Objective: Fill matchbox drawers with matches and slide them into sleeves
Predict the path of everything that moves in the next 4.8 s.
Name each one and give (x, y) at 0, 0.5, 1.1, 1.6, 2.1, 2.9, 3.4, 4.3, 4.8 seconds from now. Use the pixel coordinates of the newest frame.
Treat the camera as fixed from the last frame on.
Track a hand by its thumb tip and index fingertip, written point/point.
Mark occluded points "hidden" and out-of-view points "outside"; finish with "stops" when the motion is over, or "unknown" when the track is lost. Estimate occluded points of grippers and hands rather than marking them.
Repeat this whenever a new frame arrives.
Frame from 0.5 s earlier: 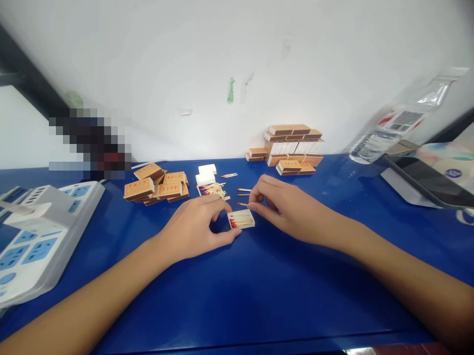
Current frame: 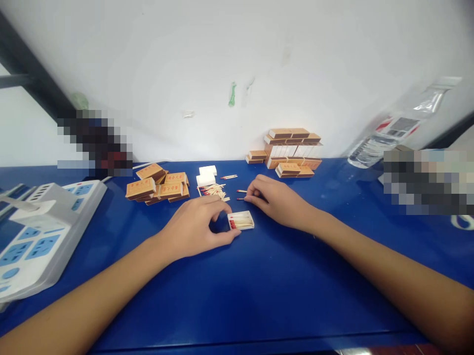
red-tipped match: (243, 191) (243, 192) (237, 208) hidden hidden hidden hidden hidden hidden
red-tipped match: hidden hidden hidden hidden hidden (246, 187) (244, 190) (238, 207) hidden
left hand: (237, 233)/(230, 218) (236, 231)/(229, 217) (234, 226)/(228, 214) (236, 228)/(230, 216) (239, 236)/(235, 221) (237, 227)/(231, 215) stops
right hand: (247, 198)/(250, 200) (246, 198)/(247, 198) (246, 206)/(249, 212) (245, 208)/(245, 212) (227, 179)/(230, 179) (240, 213)/(246, 218) (249, 189)/(254, 193) (244, 210)/(245, 210) (242, 208)/(246, 210)

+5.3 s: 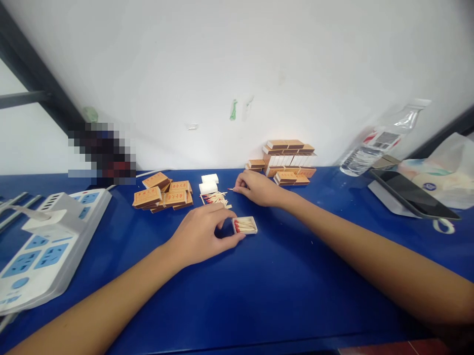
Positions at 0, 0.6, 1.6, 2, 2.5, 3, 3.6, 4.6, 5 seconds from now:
white matchbox drawer with red-tipped matches: (245, 226) (243, 221) (258, 250) (249, 232) (241, 219) (243, 222) (245, 227) (242, 221) (243, 216)
red-tipped match: hidden hidden hidden (244, 207) (253, 202) (244, 215) hidden hidden hidden
left hand: (242, 235)/(238, 222) (241, 229)/(236, 219) (256, 262)/(249, 245) (245, 241)/(240, 228) (237, 227)/(233, 216) (240, 231)/(236, 217) (239, 236)/(236, 222) (239, 230)/(234, 219) (239, 223)/(234, 210)
right hand: (235, 188)/(239, 189) (250, 217)/(253, 220) (230, 205)/(225, 207) (252, 205)/(255, 207) (261, 202)/(264, 206) (253, 218)/(251, 219) (262, 208)/(267, 209) (252, 218)/(254, 220) (262, 194)/(265, 198)

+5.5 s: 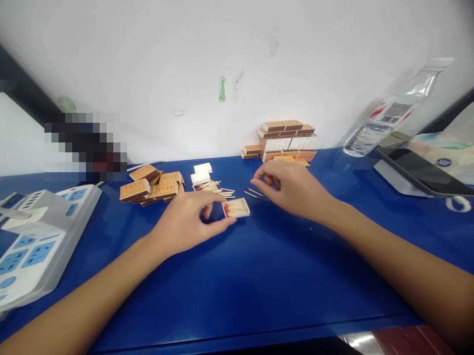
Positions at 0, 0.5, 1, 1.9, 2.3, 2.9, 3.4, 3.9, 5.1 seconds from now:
white matchbox drawer with red-tipped matches: (236, 208) (229, 199) (230, 207) (235, 212) (235, 211) (232, 198) (232, 197) (239, 215) (238, 215)
red-tipped match: (251, 194) (251, 194) (251, 194) (247, 193) (246, 185) (233, 187) hidden hidden hidden
left hand: (230, 217)/(227, 203) (226, 211)/(224, 198) (228, 217)/(224, 203) (231, 223)/(226, 209) (230, 221)/(225, 208) (228, 208)/(224, 194) (228, 208)/(224, 195) (233, 226)/(229, 211) (155, 171)/(139, 171)
right hand: (254, 182)/(259, 185) (253, 185)/(257, 189) (253, 186)/(257, 190) (248, 195)/(254, 197) (250, 186)/(242, 181) (238, 186)/(239, 187) (240, 191)/(240, 193) (252, 190)/(257, 194) (246, 196)/(248, 199)

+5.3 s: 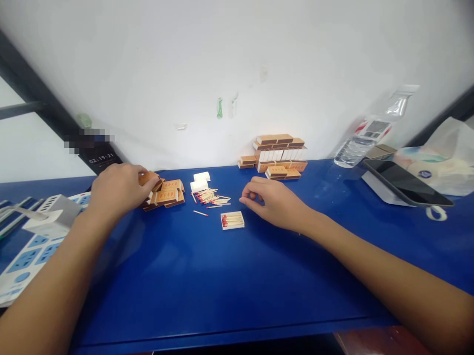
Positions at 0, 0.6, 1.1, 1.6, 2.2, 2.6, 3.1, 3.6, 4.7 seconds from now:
orange matchbox sleeve: (148, 180) (219, 199) (218, 201) (232, 193) hidden hidden hidden hidden hidden
white matchbox drawer: hidden hidden hidden (212, 203) (207, 188) (210, 187) (210, 197) (208, 196) (219, 180)
left hand: (156, 177)/(144, 179) (223, 211)/(220, 186) (222, 211)/(219, 196) (223, 211)/(219, 194) (215, 195)/(212, 186) (211, 196)/(209, 179) (215, 203)/(212, 188) (214, 203)/(206, 170) (213, 189)/(206, 181)
right hand: (244, 199)/(247, 202) (224, 198)/(231, 197) (225, 198)/(229, 198) (230, 190)/(233, 200) (231, 181)/(232, 186) (212, 184)/(213, 187) (222, 201)/(220, 198) (215, 204)/(212, 190) (219, 182)/(222, 184)

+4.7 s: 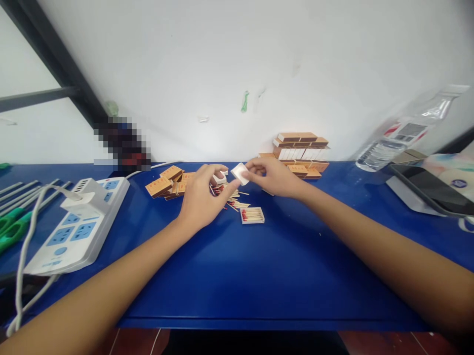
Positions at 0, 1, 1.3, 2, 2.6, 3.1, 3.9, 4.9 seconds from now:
white matchbox drawer with red-tipped matches: (252, 215) (257, 226) (255, 224) (252, 218) (253, 216) (254, 220) stops
white matchbox drawer: (241, 174) (250, 176) stops
small bunch of matches: hidden (234, 190) (250, 187) (251, 211) (252, 208) (253, 215) hidden hidden
left hand: (238, 182)/(229, 173) (252, 236)/(248, 223) (249, 230)/(244, 218) stops
right hand: (241, 176)/(243, 178) (234, 192)/(235, 194) (249, 189)/(253, 192) (260, 214)/(258, 216) (260, 205)/(264, 209) (254, 212)/(258, 212) (253, 217)/(251, 218) (254, 216)/(259, 218)

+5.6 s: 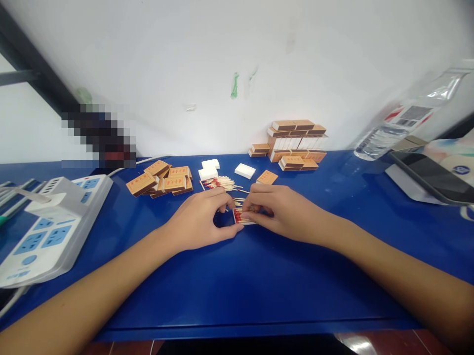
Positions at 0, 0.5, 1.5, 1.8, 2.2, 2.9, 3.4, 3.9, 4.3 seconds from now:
white matchbox drawer with red-tipped matches: (246, 216) (246, 216) (242, 205) (232, 190) (234, 195) (237, 196) (235, 192) (232, 187) (225, 176)
orange matchbox sleeve: (267, 178) (267, 178) (267, 178) (269, 181) (264, 186) (260, 190) (259, 186) (266, 170) (263, 177)
left hand: (241, 227)/(233, 214) (241, 227)/(232, 215) (237, 215)/(233, 206) (229, 202)/(222, 196) (229, 203)/(224, 195) (233, 207)/(232, 197) (231, 200)/(231, 191) (227, 195)/(226, 184) (223, 190)/(221, 177)
right hand: (245, 215)/(247, 217) (246, 214)/(249, 216) (280, 179)/(262, 169) (274, 188)/(258, 179) (267, 195)/(260, 181) (263, 202)/(251, 187) (261, 198)/(251, 181) (262, 179)/(261, 166) (263, 188)/(255, 172)

